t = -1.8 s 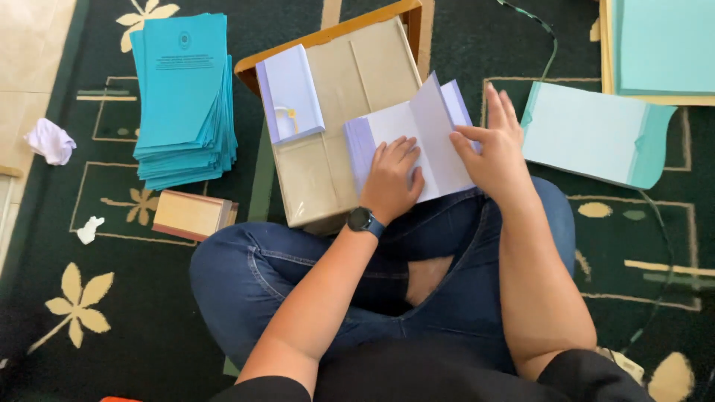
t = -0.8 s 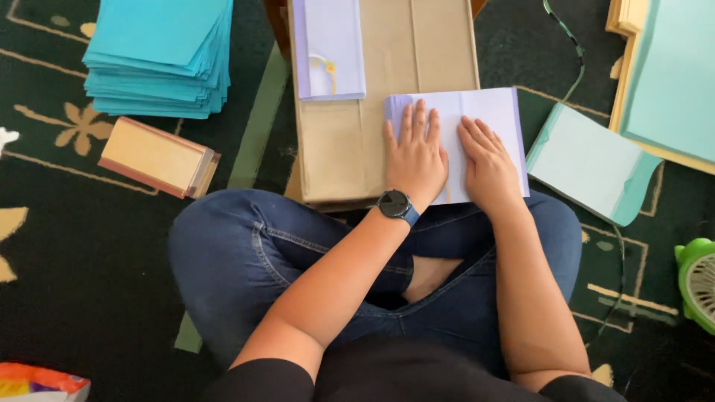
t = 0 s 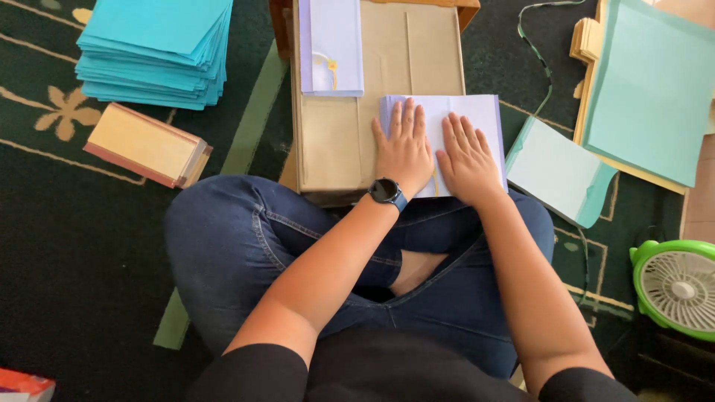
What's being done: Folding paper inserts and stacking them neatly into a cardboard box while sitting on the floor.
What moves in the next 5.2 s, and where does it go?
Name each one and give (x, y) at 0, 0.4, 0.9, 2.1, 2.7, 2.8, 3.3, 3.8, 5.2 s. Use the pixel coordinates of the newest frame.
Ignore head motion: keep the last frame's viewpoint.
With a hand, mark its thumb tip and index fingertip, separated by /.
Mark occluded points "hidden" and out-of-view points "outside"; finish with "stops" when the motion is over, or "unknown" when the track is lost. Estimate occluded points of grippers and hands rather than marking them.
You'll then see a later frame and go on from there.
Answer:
lavender paper insert: (422, 146) (425, 146) (422, 145) (429, 140) (344, 8) (334, 10) (328, 33) (332, 40) (332, 40)
lavender paper insert: hidden hidden hidden hidden (457, 140) (457, 140) (457, 140) (457, 139) (432, 140)
left hand: (423, 137)/(420, 108) (424, 139)/(421, 108) (423, 138)/(419, 106) (461, 198)/(448, 147) (344, 53)/(357, 11) (323, 75)/(336, 23) (388, 81)/(349, 43) (460, 154)/(455, 119) (440, 141)/(446, 115)
right hand: (438, 154)/(447, 122) (439, 162)/(448, 128) (429, 129)/(441, 95) (493, 128)/(479, 125) (495, 128)/(483, 125) (494, 129)/(483, 126) (492, 129)/(480, 127) (496, 134)/(490, 127) (465, 146)/(455, 121)

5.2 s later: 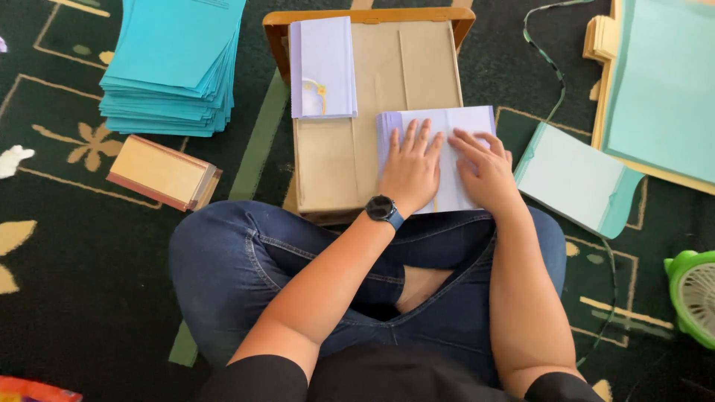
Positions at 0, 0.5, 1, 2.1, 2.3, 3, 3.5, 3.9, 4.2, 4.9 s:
lavender paper insert: (427, 160) (422, 161) (421, 165) (425, 164) (431, 162) (429, 164) (417, 85) (330, 57) (329, 72) (329, 72)
left hand: (435, 160)/(441, 134) (423, 157)/(420, 124) (419, 154)/(414, 123) (419, 153)/(410, 120) (421, 152)/(413, 119) (453, 240)/(466, 171) (382, 105)/(398, 90) (349, 98)/(350, 77) (425, 138)/(405, 104) (460, 163)/(458, 138)
right hand: (461, 164)/(449, 140) (450, 174)/(443, 139) (442, 186)/(447, 151) (431, 153)/(451, 123) (439, 164)/(462, 137) (498, 159)/(485, 155) (507, 155)/(494, 158) (499, 156)/(491, 168) (498, 160)/(501, 164) (516, 151)/(481, 155)

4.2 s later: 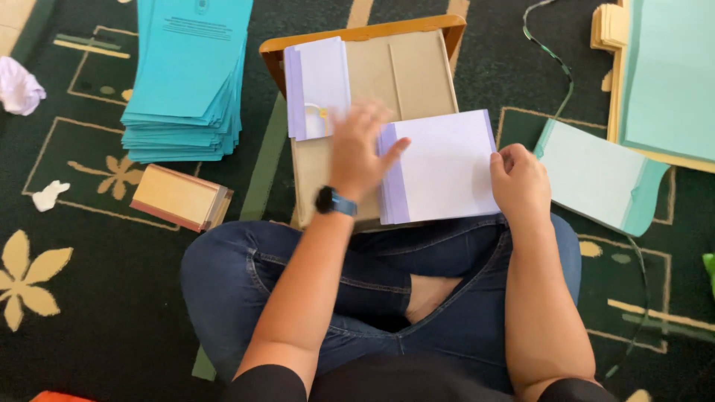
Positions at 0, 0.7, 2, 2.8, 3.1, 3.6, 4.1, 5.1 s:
lavender paper insert: (442, 166) (452, 162) (419, 169) (418, 168) (422, 171) (425, 166) (313, 69) (327, 89)
left hand: (414, 144)/(392, 113) (454, 166)/(452, 141) (422, 164)/(418, 134) (422, 173)/(418, 139) (463, 239)/(464, 198) (429, 189)/(452, 166) (327, 110)/(330, 77) (449, 179)/(448, 164)
right hand: (496, 160)/(501, 164) (506, 150)/(475, 157) (435, 182)/(432, 152) (428, 185)/(435, 147) (515, 159)/(522, 134) (562, 152)/(530, 140) (553, 151)/(531, 145) (495, 170)/(498, 149)

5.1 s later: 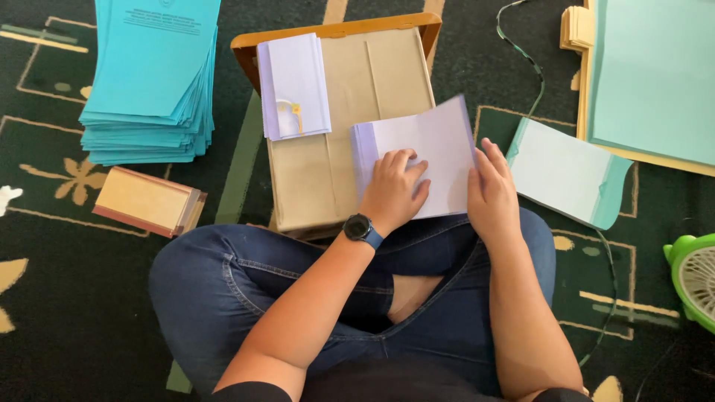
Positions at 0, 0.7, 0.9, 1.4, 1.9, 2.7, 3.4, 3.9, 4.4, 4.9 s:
lavender paper insert: (422, 160) (404, 167) (406, 168) (406, 167) (405, 165) (402, 167) (405, 165) (288, 37) (303, 79) (303, 79)
left hand: (428, 181)/(427, 165) (414, 169)/(417, 143) (414, 168)/(416, 140) (402, 163)/(395, 135) (404, 164)/(392, 134) (437, 205)/(441, 179) (420, 192)/(451, 158) (309, 85)/(326, 57) (357, 126)/(350, 102) (387, 155)/(347, 117)
right hand: (474, 171)/(476, 149) (440, 190)/(422, 168) (439, 173)/(418, 145) (441, 185)/(422, 154) (417, 176)/(417, 143) (487, 152)/(494, 127) (502, 133)/(472, 140) (504, 137)/(475, 146) (457, 160)/(471, 151) (469, 159)/(469, 149)

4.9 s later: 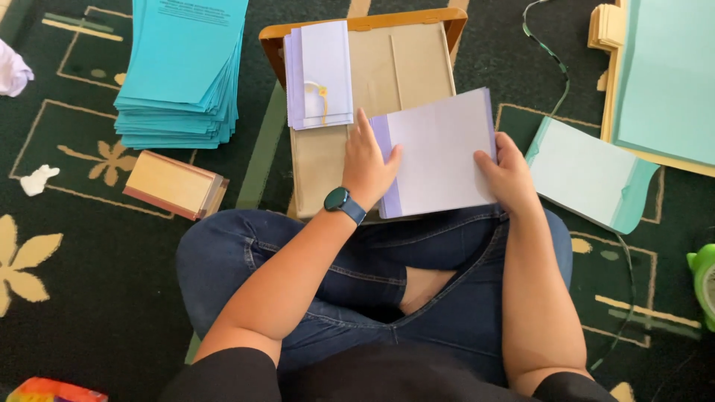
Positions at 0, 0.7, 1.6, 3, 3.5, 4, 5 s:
lavender paper insert: (439, 153) (450, 153) (425, 157) (397, 167) (400, 166) (399, 169) (399, 162)
stack of unfolded lavender sheets: (436, 155) (449, 146) (425, 160) stops
left hand: (398, 149)/(360, 112) (404, 153)/(383, 129) (397, 156)/(372, 105) (402, 158)/(389, 116) (406, 169)/(398, 137) (398, 166)/(392, 135) (400, 161)/(394, 129)
right hand: (479, 154)/(479, 144) (476, 170)/(482, 156) (459, 159)/(464, 150) (418, 188)/(415, 184) (427, 184)/(408, 153) (406, 173)/(409, 138) (416, 176)/(429, 145)

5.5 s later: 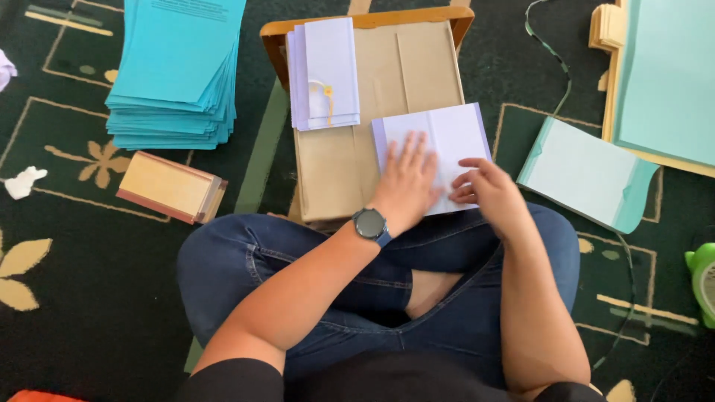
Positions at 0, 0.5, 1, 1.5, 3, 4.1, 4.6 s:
lavender paper insert: (411, 163) (414, 160) (310, 63) (325, 76) stops
lavender paper insert: hidden hidden (434, 156) (432, 156) (415, 159) (415, 165) (411, 167)
left hand: (437, 188)/(432, 154) (428, 192)/(452, 177) (326, 100)/(335, 67) (439, 167)/(440, 135) (409, 149)/(411, 118) (409, 160)/(401, 126) (405, 161)/(400, 128)
right hand: (473, 175)/(461, 160) (497, 154)/(486, 146) (487, 153)/(479, 148) (481, 158)/(473, 153) (439, 191)/(436, 182) (412, 155)/(415, 121) (410, 157)/(416, 123)

